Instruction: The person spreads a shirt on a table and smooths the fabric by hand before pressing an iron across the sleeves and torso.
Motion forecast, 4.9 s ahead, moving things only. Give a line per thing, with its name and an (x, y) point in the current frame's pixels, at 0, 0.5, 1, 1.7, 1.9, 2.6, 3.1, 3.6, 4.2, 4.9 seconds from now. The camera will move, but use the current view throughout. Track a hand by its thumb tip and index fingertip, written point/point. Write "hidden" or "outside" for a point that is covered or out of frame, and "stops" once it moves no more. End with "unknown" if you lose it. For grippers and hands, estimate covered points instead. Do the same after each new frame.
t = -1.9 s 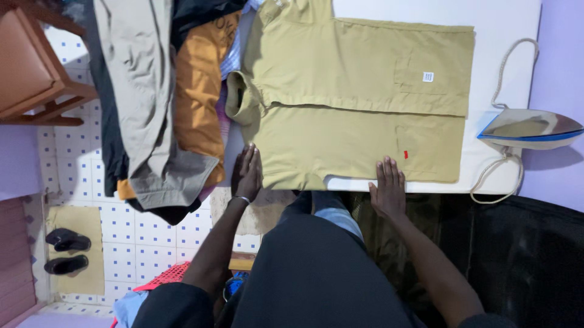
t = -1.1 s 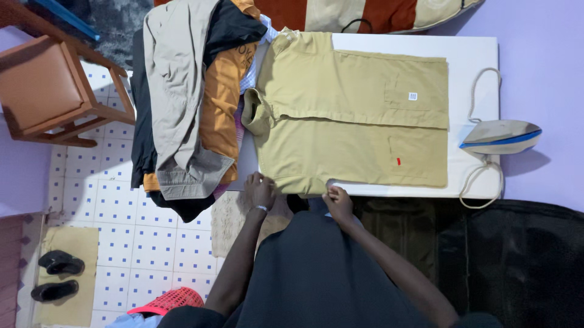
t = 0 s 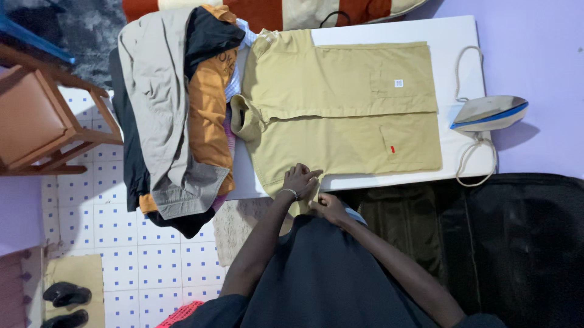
blue and white iron: (489, 114) (489, 114) (489, 114) (464, 103) (427, 122) (361, 143) (363, 155) (368, 155) (349, 139) (348, 148)
khaki short-sleeved shirt: (336, 112) (349, 107) stops
left hand: (315, 180)/(320, 171) (317, 182)/(320, 174) (322, 168)/(326, 156) (320, 166)/(320, 143) (318, 167)/(314, 142) (313, 171)/(302, 141) (313, 175)/(297, 143) (310, 175)/(293, 144) (309, 177)/(289, 146) (307, 179)/(286, 146)
right hand: (311, 202)/(315, 205) (338, 196)/(337, 195) (474, 149)/(483, 143) (460, 112)/(473, 105) (420, 130)/(430, 117) (347, 147)/(360, 139) (351, 162)/(363, 153) (356, 163)/(366, 153) (339, 148)/(347, 136) (335, 159)/(346, 149)

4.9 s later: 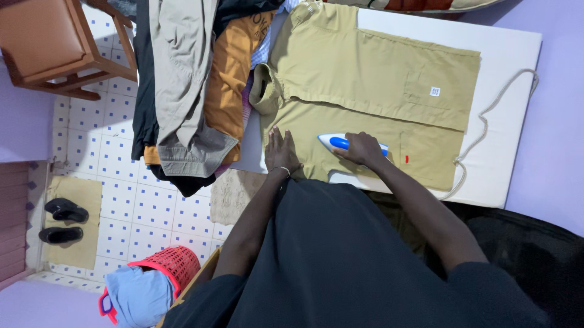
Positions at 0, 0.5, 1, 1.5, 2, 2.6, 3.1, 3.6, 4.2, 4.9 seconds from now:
blue and white iron: (349, 146) (354, 133) (362, 134) (367, 129) (363, 150) (358, 158) (338, 113) (315, 119) (303, 113) (303, 114)
left hand: (301, 167)/(286, 129) (301, 166)/(286, 129) (300, 165)/(286, 128) (302, 167)/(286, 129) (302, 165)/(287, 129) (301, 166)/(285, 130) (301, 165)/(283, 133) (294, 162)/(282, 138) (284, 147)/(277, 128) (281, 139)/(273, 113)
right hand: (334, 153)/(349, 146) (338, 140)/(351, 130) (349, 141)/(360, 130) (352, 135)/(368, 128) (348, 159)/(360, 150) (344, 169)/(358, 160) (323, 114)/(337, 107) (300, 128)/(313, 118) (289, 120)/(304, 111) (291, 119)/(307, 111)

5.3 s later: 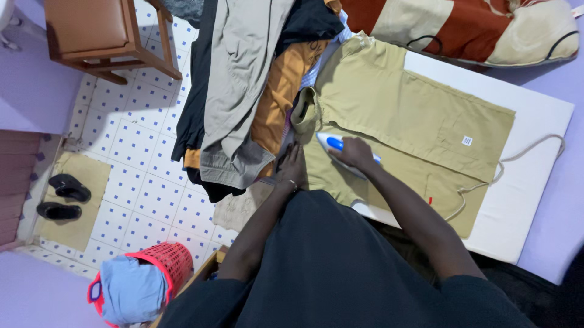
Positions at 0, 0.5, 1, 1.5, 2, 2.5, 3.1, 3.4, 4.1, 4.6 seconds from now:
blue and white iron: (344, 150) (335, 157) (332, 168) (330, 161) (332, 174) (330, 173) (328, 172) (330, 168) (332, 161) (334, 155)
left hand: (301, 169)/(300, 145) (294, 177)/(295, 150) (293, 174)/(291, 156) (299, 181)/(294, 188) (296, 183)/(294, 187) (296, 181)/(290, 183) (294, 179)/(290, 179) (307, 186)/(305, 181) (315, 192)/(322, 182) (313, 193)/(323, 180)
right hand: (329, 152)/(343, 146) (318, 161)/(333, 153) (316, 175)/(329, 166) (315, 166)/(328, 158) (319, 186)/(329, 171) (316, 185)/(327, 171) (315, 183)/(326, 172) (313, 175)/(326, 164) (315, 165)/(329, 157) (318, 158)/(331, 151)

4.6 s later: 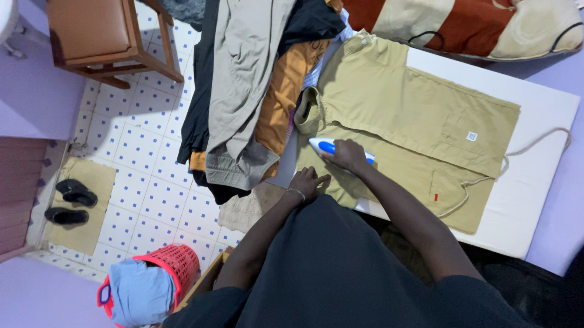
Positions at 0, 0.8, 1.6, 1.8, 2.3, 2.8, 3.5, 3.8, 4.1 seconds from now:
blue and white iron: (339, 151) (346, 155) (422, 191) (410, 189) (417, 194) (419, 200) (448, 206) (445, 198) (466, 203)
left hand: (318, 191)/(328, 177) (332, 185)/(333, 175) (329, 184)/(336, 177) (331, 183)/(332, 177) (369, 193)/(382, 177) (369, 196)/(390, 173) (372, 191)/(395, 174) stops
right hand: (322, 155)/(336, 148) (328, 157)/(345, 154) (417, 174)/(433, 180) (406, 173)/(422, 176) (413, 179)/(426, 186) (415, 186)/(426, 196) (444, 192)/(454, 200) (441, 186)/(450, 191) (462, 189)/(476, 193)

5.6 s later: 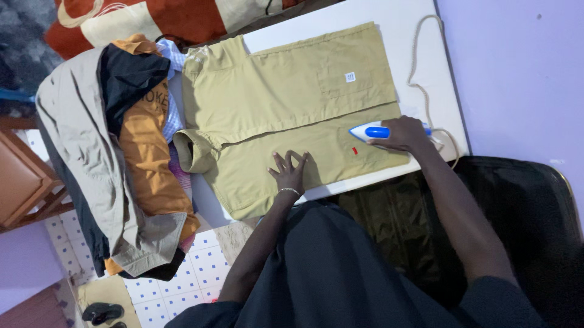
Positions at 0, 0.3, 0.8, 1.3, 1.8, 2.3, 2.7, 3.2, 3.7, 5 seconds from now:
blue and white iron: (385, 134) (370, 122) (390, 115) (378, 129) (339, 157) (342, 160) (344, 160) (338, 159) (331, 162) (325, 164)
left hand: (297, 181)/(306, 153) (297, 179)/(307, 152) (295, 181)/(307, 152) (297, 182)/(305, 151) (296, 179)/(305, 150) (296, 182)/(304, 151) (296, 183)/(302, 151) (303, 186)/(298, 153) (305, 188)/(286, 154) (304, 193)/(280, 151)
right hand: (369, 146)/(385, 134) (355, 131)/(368, 120) (376, 125)/(390, 115) (362, 134)/(379, 125) (326, 148)/(343, 150) (330, 150)/(347, 156) (332, 150)/(349, 155) (325, 151)/(340, 150) (315, 166)/(330, 158) (311, 171)/(325, 162)

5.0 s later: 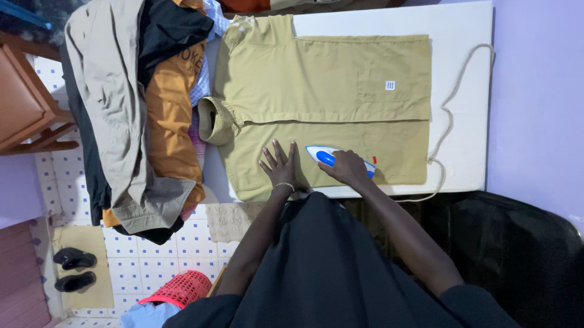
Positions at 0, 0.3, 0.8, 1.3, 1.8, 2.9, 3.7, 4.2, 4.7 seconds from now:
blue and white iron: (335, 162) (337, 178) (371, 160) (412, 166) (420, 126) (405, 58) (405, 41) (410, 26) (371, 52)
left hand: (306, 187)/(291, 140) (309, 192)/(291, 140) (308, 190)/(290, 137) (314, 168)/(290, 134) (298, 97)/(286, 79) (294, 97)/(284, 74) stops
right hand: (320, 166)/(335, 161) (321, 183)/(335, 175) (360, 152)/(376, 156) (404, 151)/(419, 161) (410, 119)/(426, 131) (390, 66)/(407, 62) (389, 47)/(408, 44) (395, 27)/(415, 23) (356, 62)/(372, 56)

